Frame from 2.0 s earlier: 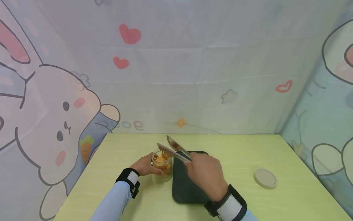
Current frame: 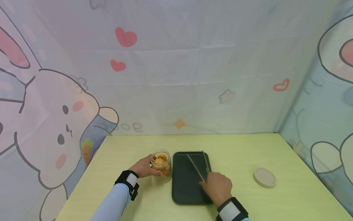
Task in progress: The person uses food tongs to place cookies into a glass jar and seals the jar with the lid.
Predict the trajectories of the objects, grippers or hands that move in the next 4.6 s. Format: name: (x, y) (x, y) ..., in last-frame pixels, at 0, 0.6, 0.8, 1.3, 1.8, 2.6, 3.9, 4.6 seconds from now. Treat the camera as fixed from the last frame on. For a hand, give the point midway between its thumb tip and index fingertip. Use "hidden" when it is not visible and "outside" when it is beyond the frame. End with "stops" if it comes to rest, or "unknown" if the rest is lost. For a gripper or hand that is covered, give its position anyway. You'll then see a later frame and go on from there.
glass jar of cookies: (162, 166) (162, 166) (162, 166) (161, 166) (161, 166) (161, 166) (163, 165) (173, 165)
round beige jar lid: (265, 177) (265, 177) (265, 177) (265, 177) (265, 177) hidden (199, 158) (189, 162)
left hand: (165, 163) (166, 162) (165, 162) (151, 158) (147, 154) (159, 162) (171, 162) (181, 163)
right hand: (207, 180) (211, 175) (216, 172) (230, 161) (236, 152) (253, 168) (201, 152) (190, 156)

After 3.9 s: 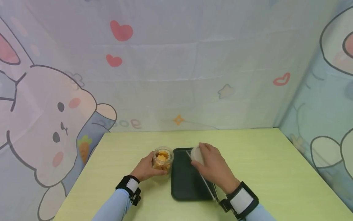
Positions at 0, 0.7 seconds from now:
glass jar of cookies: (162, 161) (172, 162)
round beige jar lid: (197, 155) (187, 159)
left hand: (170, 159) (180, 160)
right hand: (199, 149) (189, 152)

